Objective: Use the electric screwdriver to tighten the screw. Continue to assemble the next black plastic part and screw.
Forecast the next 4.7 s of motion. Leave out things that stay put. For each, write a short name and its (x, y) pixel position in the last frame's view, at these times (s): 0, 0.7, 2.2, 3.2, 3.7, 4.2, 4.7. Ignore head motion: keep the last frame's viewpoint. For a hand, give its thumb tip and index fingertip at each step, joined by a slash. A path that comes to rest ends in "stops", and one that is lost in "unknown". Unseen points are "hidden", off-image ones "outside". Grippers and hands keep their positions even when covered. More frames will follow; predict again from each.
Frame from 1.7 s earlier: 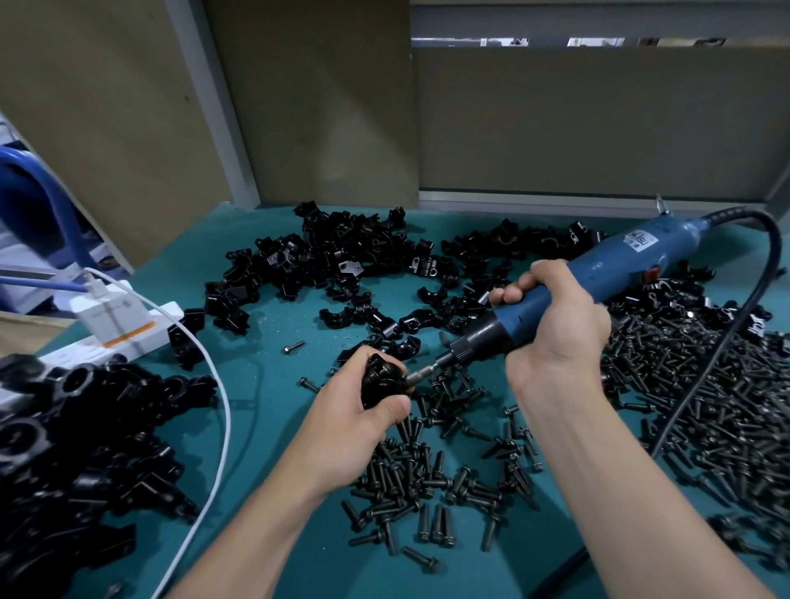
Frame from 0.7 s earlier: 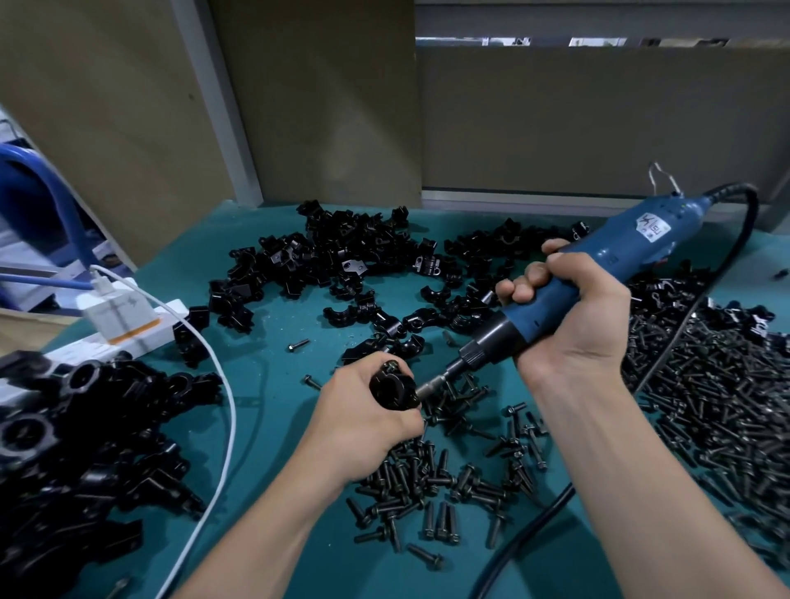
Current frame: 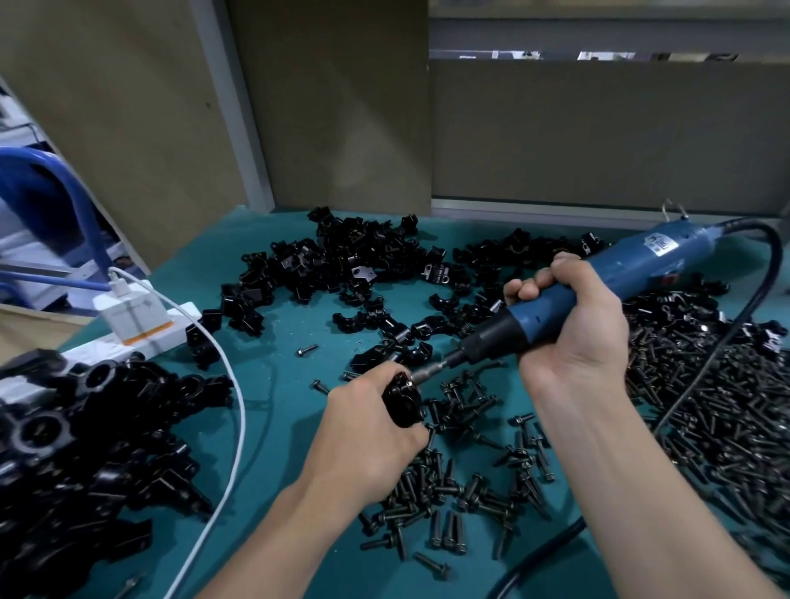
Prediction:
blue electric screwdriver: (585, 284) (581, 285) (575, 272) (544, 311) (514, 327) stops
black ring clamp assembly: (402, 399) (398, 398) (406, 406) (374, 374) (377, 376) (395, 352) (323, 351)
left hand: (414, 425)/(420, 397) (411, 421)/(412, 392) (419, 429)/(415, 397) (390, 387)/(391, 368) (383, 369)/(387, 369) (412, 394)/(405, 315) (313, 299)/(336, 308)
right hand: (535, 266)/(555, 264) (523, 271)/(546, 278) (512, 267)/(529, 255) (531, 313)/(542, 298) (522, 330)/(522, 346) (386, 359)/(385, 311) (321, 329)/(285, 359)

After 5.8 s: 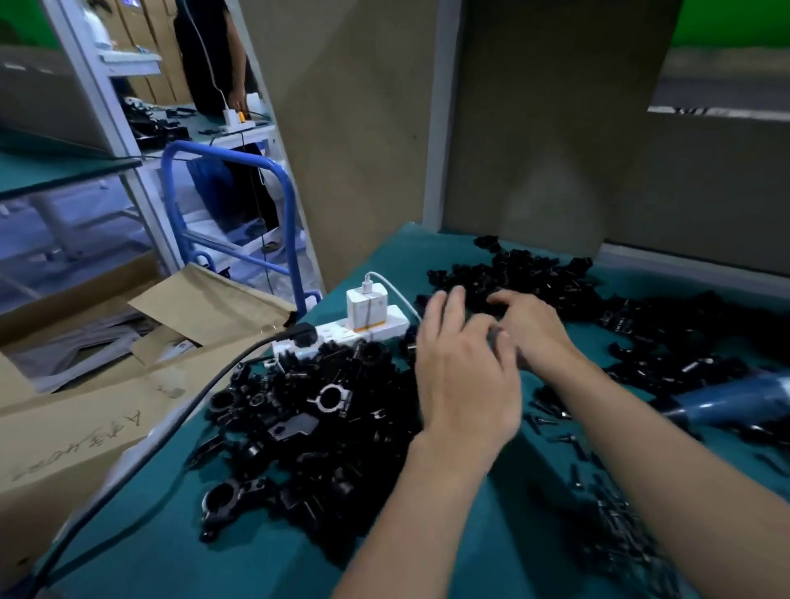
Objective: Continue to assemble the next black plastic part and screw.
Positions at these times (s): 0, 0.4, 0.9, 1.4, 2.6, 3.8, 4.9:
black clamp bracket: hidden hidden (581, 327) (670, 376) (583, 346) (630, 374) (599, 352)
left hand: (493, 326)/(487, 312) (534, 353)/(527, 313) (559, 347)/(556, 299) (641, 353)/(673, 348) (591, 346)/(619, 354) (648, 380)/(646, 368) (613, 357)/(618, 359)
right hand: (494, 318)/(486, 298) (542, 331)/(557, 298) (582, 328)/(591, 322) (692, 381)/(673, 386) (715, 363)/(669, 348) (710, 401)/(689, 350) (669, 382)/(650, 366)

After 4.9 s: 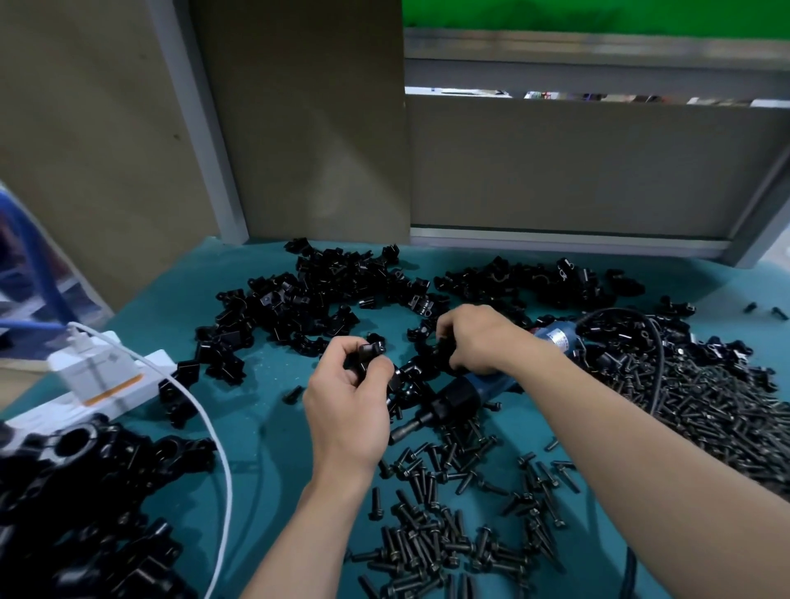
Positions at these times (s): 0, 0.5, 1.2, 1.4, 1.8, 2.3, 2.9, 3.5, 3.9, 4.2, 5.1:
black clamp bracket: (365, 356) (362, 357) (397, 373) (409, 375) (435, 382) (426, 383) (421, 394) (418, 388) (409, 392) (428, 392) (417, 396)
black curved clamp half: hidden (435, 351) (462, 359) (474, 353) (452, 363) (443, 374) (443, 375) (443, 371) (440, 378) (456, 386) (439, 383)
left hand: (383, 356)/(383, 358) (379, 358)/(378, 360) (419, 375)/(422, 362) (426, 369)/(437, 362) (429, 364)/(455, 338) (428, 358)/(438, 364) (427, 366)/(434, 378) (424, 372)/(444, 376) (416, 378)/(437, 373) (424, 385)/(453, 381) (416, 383)/(433, 378)
right hand: (458, 357)/(440, 347) (428, 368)/(420, 340) (480, 349)/(469, 340) (475, 348)/(464, 340) (456, 341)/(429, 332) (453, 355)/(453, 357) (443, 398)/(450, 355) (426, 390)/(444, 354) (435, 376)/(420, 382) (474, 350)/(455, 341) (448, 393)/(422, 348)

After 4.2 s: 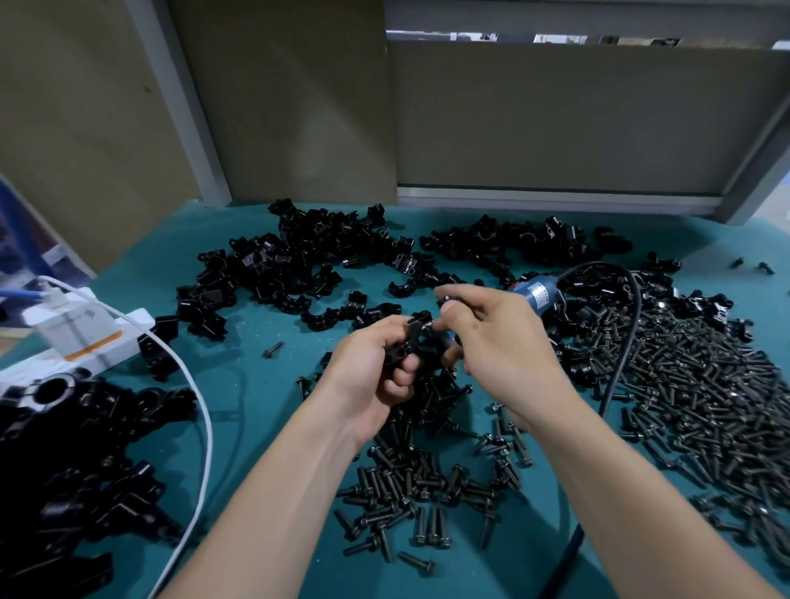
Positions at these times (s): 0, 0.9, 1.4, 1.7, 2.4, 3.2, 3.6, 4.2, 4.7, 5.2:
black clamp bracket: (405, 342) (396, 347) (413, 346) (427, 341) (363, 302) (353, 359) (359, 362) (368, 360) (368, 360) (374, 364)
black curved clamp half: (432, 336) (415, 333) (430, 332) (446, 321) (376, 295) (365, 353) (368, 358) (378, 352) (378, 352) (385, 356)
dark metal screw: hidden hidden hidden hidden hidden hidden (405, 372) (400, 347) (392, 357) (398, 361)
left hand: (402, 336)/(428, 330) (394, 335)/(410, 329) (403, 329)/(421, 339) (434, 321)/(449, 314) (365, 284)/(380, 284) (347, 344)/(362, 335) (353, 348)/(367, 339) (385, 358)/(389, 334) (382, 362)/(377, 332) (392, 364)/(380, 328)
right hand: (450, 300)/(432, 291) (424, 342)/(399, 299) (427, 346)/(413, 297) (440, 336)/(442, 249) (450, 352)/(445, 355) (423, 419)/(422, 417) (422, 368)/(406, 374) (412, 356)/(407, 344) (408, 349)/(403, 356) (399, 344)/(402, 367)

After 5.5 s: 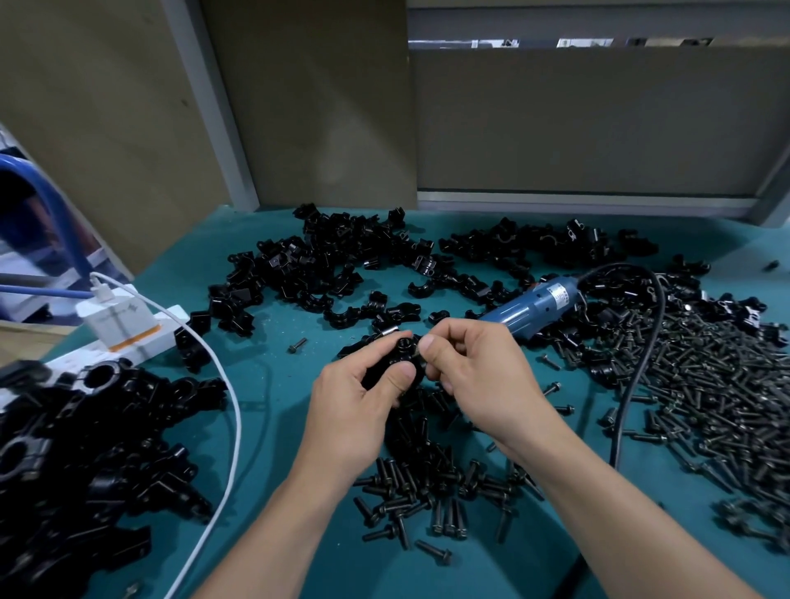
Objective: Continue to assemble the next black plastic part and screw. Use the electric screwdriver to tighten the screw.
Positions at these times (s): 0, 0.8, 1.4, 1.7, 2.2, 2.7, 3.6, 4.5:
black clamp bracket: (395, 361) (389, 361) (393, 363) (394, 364) (392, 365) (391, 363) (395, 364) (347, 342)
black curved clamp half: (406, 353) (401, 353) (404, 355) (406, 356) (403, 357) (402, 356) (406, 356) (357, 335)
left hand: (416, 357)/(409, 327) (400, 361)/(398, 328) (409, 368)/(412, 335) (411, 369)/(419, 331) (408, 370)/(418, 336) (408, 368)/(416, 335) (411, 367)/(427, 341) (352, 336)/(341, 309)
right hand: (420, 336)/(421, 363) (420, 352)/(420, 363) (418, 346)/(425, 376) (417, 334)/(429, 379) (418, 350)/(427, 383) (416, 342)/(431, 379) (420, 337)/(431, 379) (506, 322)/(512, 340)

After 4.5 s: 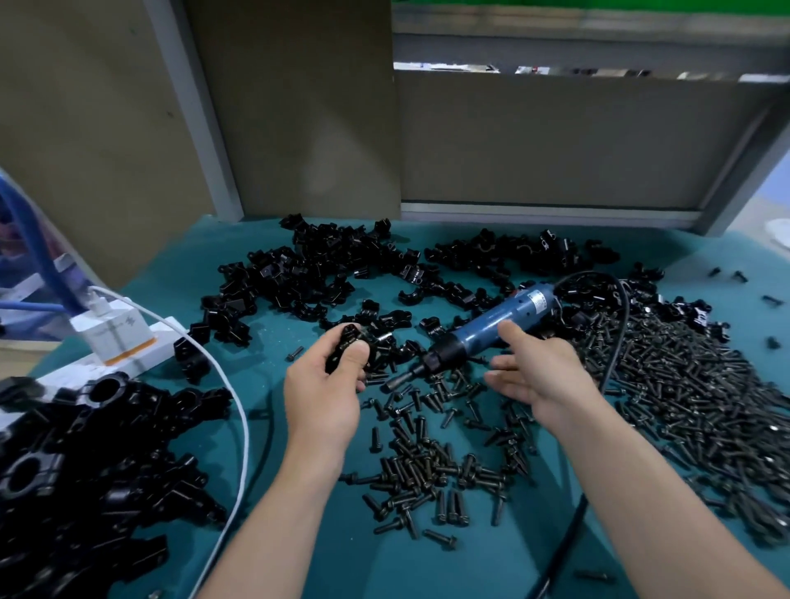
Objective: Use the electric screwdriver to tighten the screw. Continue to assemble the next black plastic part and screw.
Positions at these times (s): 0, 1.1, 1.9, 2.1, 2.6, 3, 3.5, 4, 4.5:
blue electric screwdriver: (484, 331) (549, 284) (538, 305) (538, 309) (534, 308) (534, 304) (521, 301) (546, 296) (494, 314)
black clamp bracket: (349, 347) (382, 357) (386, 369) (387, 372) (384, 372) (386, 370) (349, 381) (336, 373) (374, 362)
black curved clamp half: (359, 341) (394, 350) (395, 362) (398, 364) (394, 365) (394, 363) (357, 379) (340, 366) (386, 361)
left hand: (355, 342)/(342, 316) (392, 358)/(388, 324) (398, 374)/(392, 337) (398, 375)/(396, 340) (397, 378)/(393, 340) (396, 369)/(387, 340) (342, 347)/(367, 354) (332, 328)/(347, 352) (392, 384)/(376, 352)
right hand: (497, 325)/(502, 343) (524, 264)/(544, 270) (507, 284)/(528, 281) (504, 288)/(525, 287) (503, 290)/(524, 287) (503, 284)/(523, 284) (484, 284)/(504, 275) (527, 266)/(534, 268) (500, 313)/(499, 311)

